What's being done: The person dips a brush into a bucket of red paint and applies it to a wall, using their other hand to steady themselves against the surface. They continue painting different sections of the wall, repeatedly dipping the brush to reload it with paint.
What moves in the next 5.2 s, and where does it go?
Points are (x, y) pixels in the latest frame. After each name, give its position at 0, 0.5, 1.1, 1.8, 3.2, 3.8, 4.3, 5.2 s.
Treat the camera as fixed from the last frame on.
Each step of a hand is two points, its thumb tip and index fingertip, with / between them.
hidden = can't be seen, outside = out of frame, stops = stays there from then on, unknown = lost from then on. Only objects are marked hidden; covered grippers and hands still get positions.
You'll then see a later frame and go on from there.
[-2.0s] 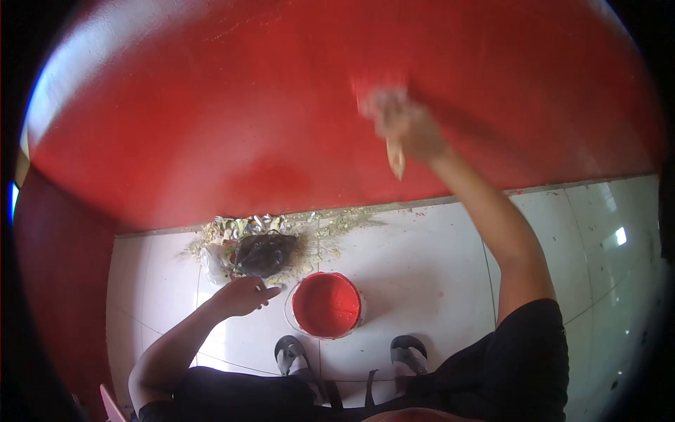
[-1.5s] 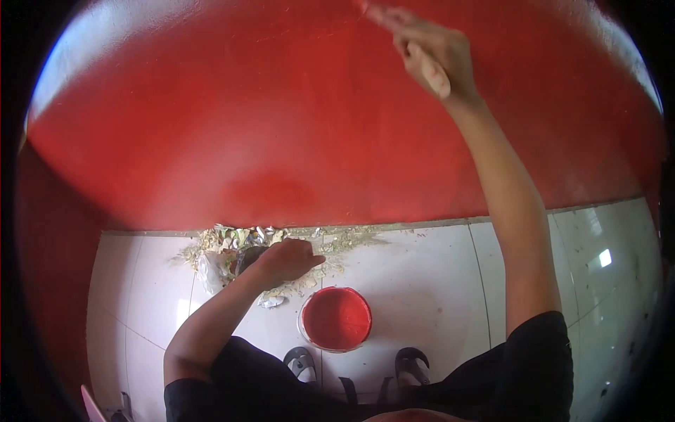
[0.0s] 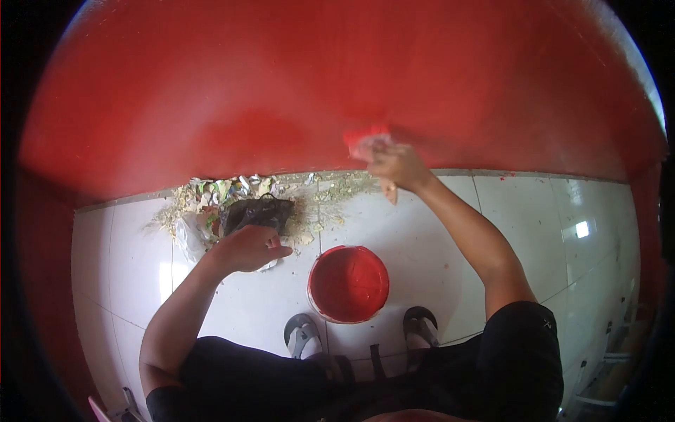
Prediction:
wooden-handled paintbrush: (377, 156) (367, 179) (373, 160) (370, 156) (351, 279) (372, 279) (390, 189) (367, 176)
left hand: (289, 251)/(273, 250) (300, 252)/(284, 250) (301, 253)/(285, 253) (275, 328)/(267, 331) (305, 357)/(321, 316) (304, 354)/(317, 312) (295, 330)/(296, 288) (281, 338)/(275, 307)
right hand: (377, 170)/(380, 172) (366, 185)/(367, 184) (371, 170)/(374, 171) (367, 166)/(370, 168) (365, 284)/(365, 284) (376, 281)/(382, 279) (398, 188)/(414, 182) (364, 187)/(368, 187)

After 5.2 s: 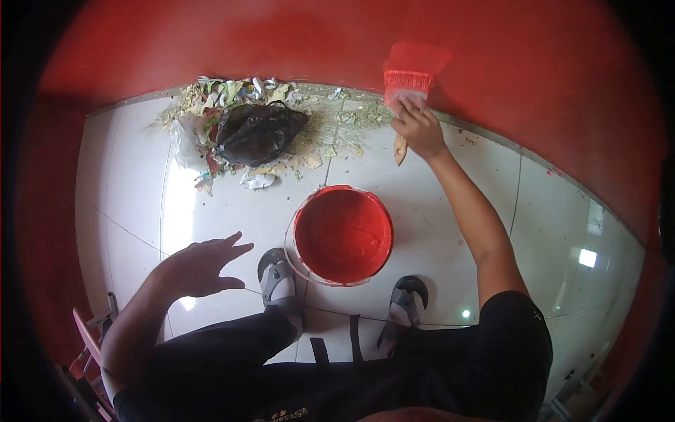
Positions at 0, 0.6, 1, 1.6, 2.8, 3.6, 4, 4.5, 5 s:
wooden-handled paintbrush: (405, 109) (401, 110) (415, 83) (401, 119) (421, 103) (394, 120) (408, 43) (416, 40) (437, 69)
right hand: (398, 121)/(403, 123) (396, 120)/(396, 120) (405, 102)/(411, 104) (394, 130)/(396, 129) (413, 113)/(417, 116) (389, 131)/(391, 129) (391, 64)/(394, 64) (406, 45)/(396, 43) (431, 80)/(431, 76)

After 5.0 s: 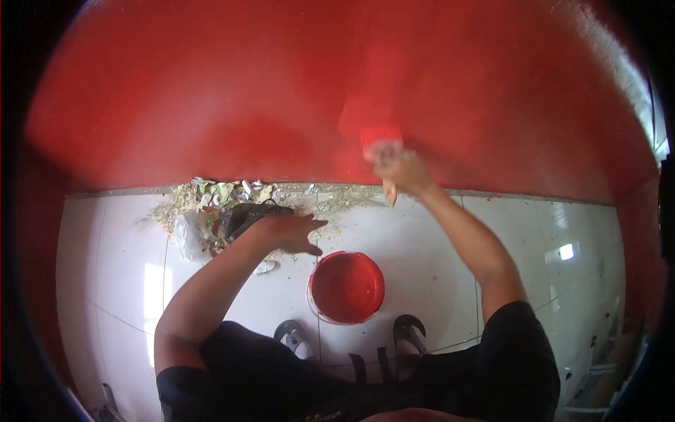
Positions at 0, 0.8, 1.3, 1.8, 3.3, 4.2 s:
wooden-handled paintbrush: (385, 158) (410, 141) (433, 149) outside (359, 68) (359, 190)
left hand: (319, 257)/(322, 220) (281, 112)/(265, 50) (297, 132)/(265, 72) (294, 118)/(263, 71) (274, 109)/(265, 60) (272, 115)/(260, 61)
right hand: (383, 166)/(382, 164) (409, 146)/(403, 144) (430, 143)/(418, 129) outside (354, 86)/(353, 81) (364, 201)/(360, 195)

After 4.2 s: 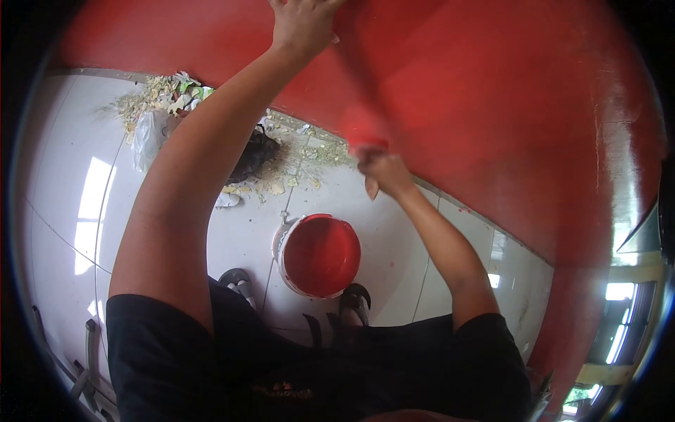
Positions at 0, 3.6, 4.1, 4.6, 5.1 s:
wooden-handled paintbrush: (369, 156) hidden (353, 143) (491, 45) hidden

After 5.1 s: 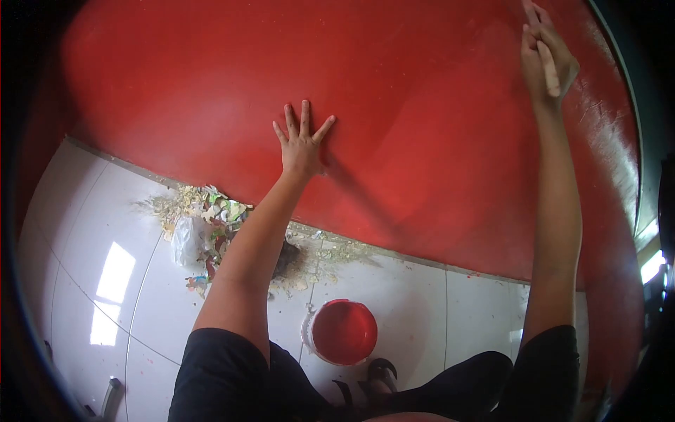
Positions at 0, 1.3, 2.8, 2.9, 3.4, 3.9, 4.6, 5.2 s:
wooden-handled paintbrush: (541, 37) (489, 87) (450, 96) (503, 3) (365, 210) (473, 85) (440, 113) (404, 267)
left hand: (323, 173)/(333, 115) (317, 190)/(325, 123) (317, 181)/(328, 123) unknown
right hand: (521, 30)/(516, 23) (484, 95)/(471, 88) (446, 104)/(437, 104) (500, 4)/(492, 5) (355, 219)/(356, 217) (459, 69)/(460, 60) (423, 104)/(421, 109) (407, 273)/(404, 270)

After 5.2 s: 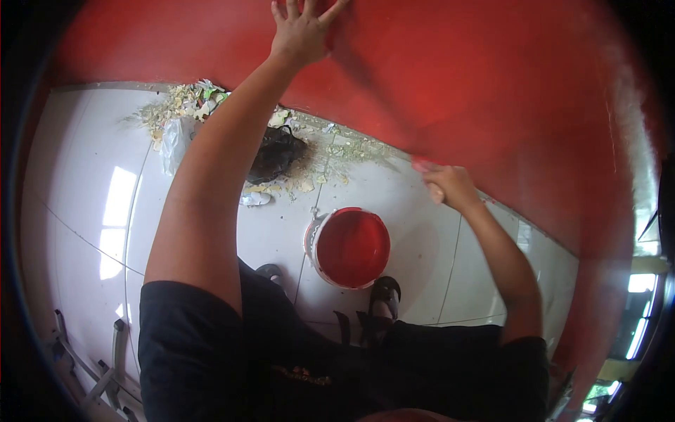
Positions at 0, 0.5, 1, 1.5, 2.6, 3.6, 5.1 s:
wooden-handled paintbrush: (430, 179) (456, 211) (463, 225) (450, 231) (460, 230) (411, 157) (423, 130)
left hand: (326, 52)/outside (284, 177)/(271, 153) (268, 138)/(250, 111) (246, 109)/(226, 93) (199, 106)/(197, 107) (266, 211)/(261, 206) (199, 253)/(186, 248)
right hand: (433, 188)/(431, 184) (461, 212)/(460, 215) (467, 227)/(464, 229) (447, 231)/(454, 236) (458, 227)/(467, 234) (406, 157)/(405, 157) (419, 130)/(416, 135)

